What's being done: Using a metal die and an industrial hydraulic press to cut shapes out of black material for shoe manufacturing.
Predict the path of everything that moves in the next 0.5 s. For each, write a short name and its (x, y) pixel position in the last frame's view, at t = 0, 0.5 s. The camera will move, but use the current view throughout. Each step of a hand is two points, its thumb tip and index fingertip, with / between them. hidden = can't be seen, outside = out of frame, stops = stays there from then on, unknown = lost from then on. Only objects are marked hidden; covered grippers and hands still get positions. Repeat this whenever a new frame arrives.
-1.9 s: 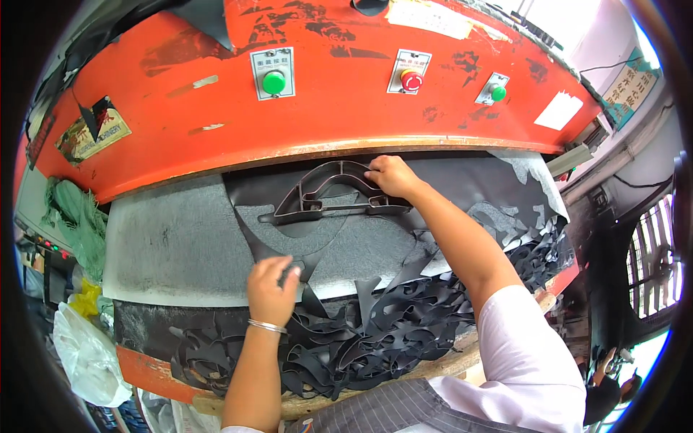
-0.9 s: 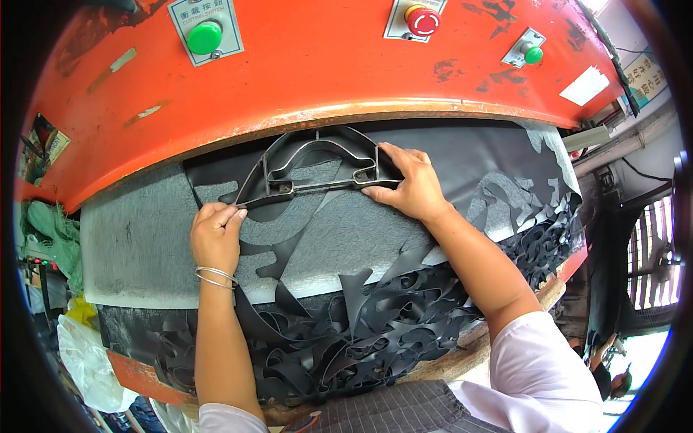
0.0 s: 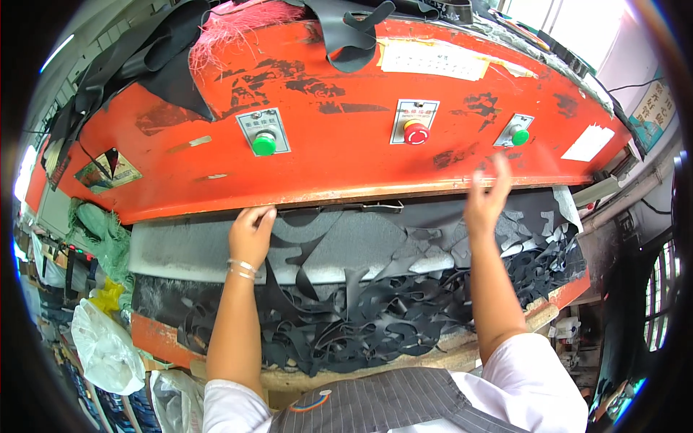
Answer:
left hand: (272, 215)/(270, 208) (324, 185)/(315, 193)
right hand: (473, 176)/(496, 159) (511, 95)/(522, 90)

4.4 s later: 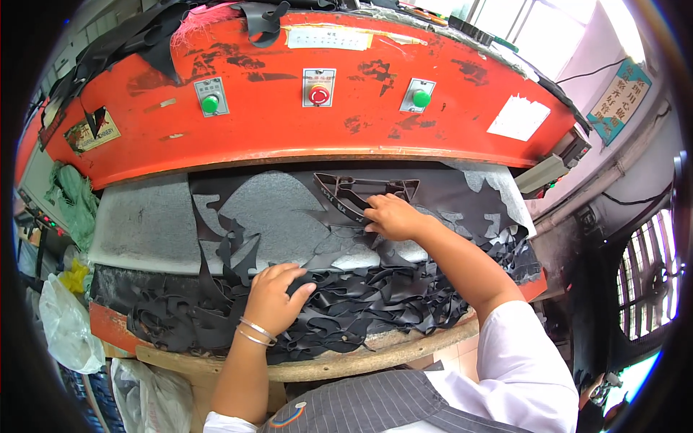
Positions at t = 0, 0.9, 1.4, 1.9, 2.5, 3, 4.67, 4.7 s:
curved metal cutting die: (366, 195) (362, 194) (364, 196) (363, 212) (363, 212) (363, 212) (382, 183) (383, 183)
left hand: (309, 287)/(299, 273) (328, 223)/(326, 213) (328, 223)/(327, 214) (234, 176)/(238, 177) (363, 348)/(354, 348) (380, 354)/(366, 355) (341, 204)/(336, 197) (341, 204)/(336, 196)
right hand: (369, 231)/(368, 217) (390, 216)/(395, 198) (391, 220)/(396, 204) (445, 150)/(457, 145) (403, 343)/(405, 323) (409, 357)/(401, 344) (411, 172)/(414, 173) (411, 173)/(414, 174)

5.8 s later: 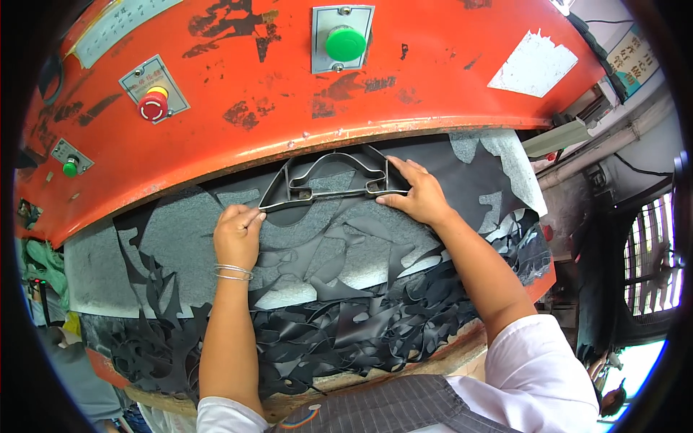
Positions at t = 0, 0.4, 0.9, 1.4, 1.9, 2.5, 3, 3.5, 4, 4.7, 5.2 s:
curved metal cutting die: (334, 179) (332, 190) (332, 190) (332, 190) (332, 190) (350, 171) (345, 355) (337, 325) (449, 210) (435, 166) (434, 170)
left hand: (259, 216)/(256, 211) (236, 225)/(230, 216) (69, 272)/(86, 286) (375, 409)/(365, 407) (384, 404)/(376, 409) (367, 395)/(362, 398) (315, 370)/(354, 363) (342, 387)/(356, 370) (228, 369)/(197, 358) (433, 223)/(419, 194) (433, 200)/(421, 175)
right hand: (380, 202)/(391, 158) (388, 216)/(411, 169) (377, 210)/(415, 192) (400, 410)/(391, 397) (420, 335)/(419, 288) (398, 205)/(413, 158) (407, 361)/(386, 368) (378, 425)/(369, 355) (474, 272)/(467, 230) (478, 194)/(481, 143) (483, 190)/(495, 151)

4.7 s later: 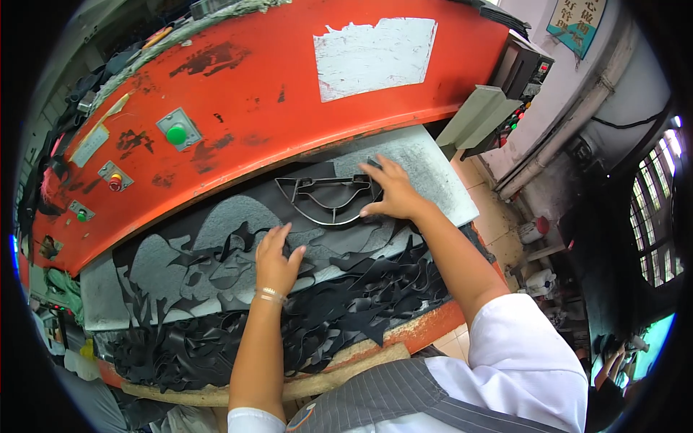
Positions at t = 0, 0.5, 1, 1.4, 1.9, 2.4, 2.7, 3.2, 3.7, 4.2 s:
curved metal cutting die: (328, 198) (337, 195) (346, 191) (346, 189) (346, 188) (345, 191) (339, 193) (335, 190) (336, 188) (338, 184)
left hand: (302, 251)/(286, 228) (319, 230)/(302, 210) (328, 225)/(311, 207) (318, 224)/(306, 200) (314, 223)/(306, 207) (310, 218)/(308, 208) (303, 218)/(296, 201) (305, 220)/(296, 202) (320, 226)/(305, 209) (328, 227)/(309, 208)
right hand: (364, 218)/(361, 167) (376, 212)/(385, 170) (384, 209)/(396, 165) (389, 201)/(406, 164) (388, 196)/(396, 158) (380, 209)/(384, 174) (375, 214)/(383, 185) (371, 215)/(382, 191) (379, 211)/(389, 193) (381, 212)/(392, 194)

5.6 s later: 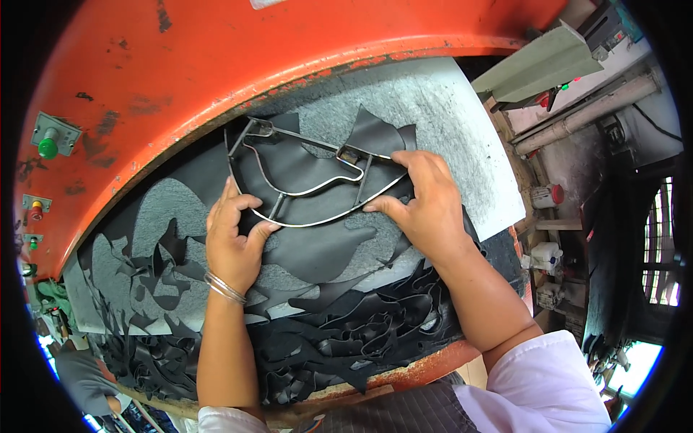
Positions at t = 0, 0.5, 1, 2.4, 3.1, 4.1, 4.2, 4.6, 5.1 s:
curved metal cutting die: (309, 173) (305, 186) (304, 294) (304, 294) (340, 135) outside outside outside outside
bunch of black cut pieces: hidden hidden hidden hidden hidden (196, 419) (196, 419) (178, 398) outside
left hand: (277, 226)/(257, 204) (272, 267)/(241, 225) (82, 292)/(79, 291) (268, 370)/(262, 354) (256, 201)/(243, 172) outside/(352, 421) outside/(319, 425) (186, 370)/(180, 367) (151, 403)/(146, 401)
right hand: (373, 206)/(399, 157) (373, 216)/(400, 167) (189, 326)/(170, 265) (313, 332)/(312, 303) (416, 156)/(411, 133) outside outside outside (306, 428)/(304, 419)

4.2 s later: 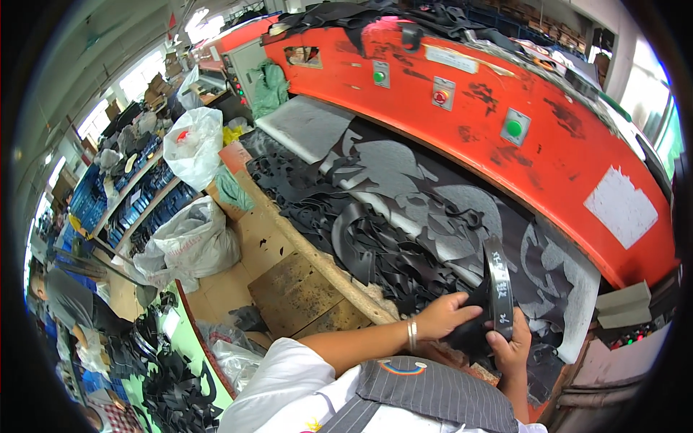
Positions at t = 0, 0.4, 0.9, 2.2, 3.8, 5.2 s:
curved metal cutting die: (499, 290) (431, 297) (409, 289) (408, 290) (365, 296) (384, 245)
bunch of black cut pieces: (351, 235) (339, 217) (313, 198) (276, 186) hidden hidden
left hand: (477, 306)/(480, 306) (361, 221)/(353, 215) (323, 187)/(318, 182) (277, 190)/(267, 183) (265, 366)/(262, 363) (381, 273)/(377, 259)
right hand: (488, 336)/(491, 324) (429, 345)/(443, 333) (394, 330)/(406, 324) (395, 321)/(406, 320) (396, 304)/(392, 288) (466, 71)/(468, 46)

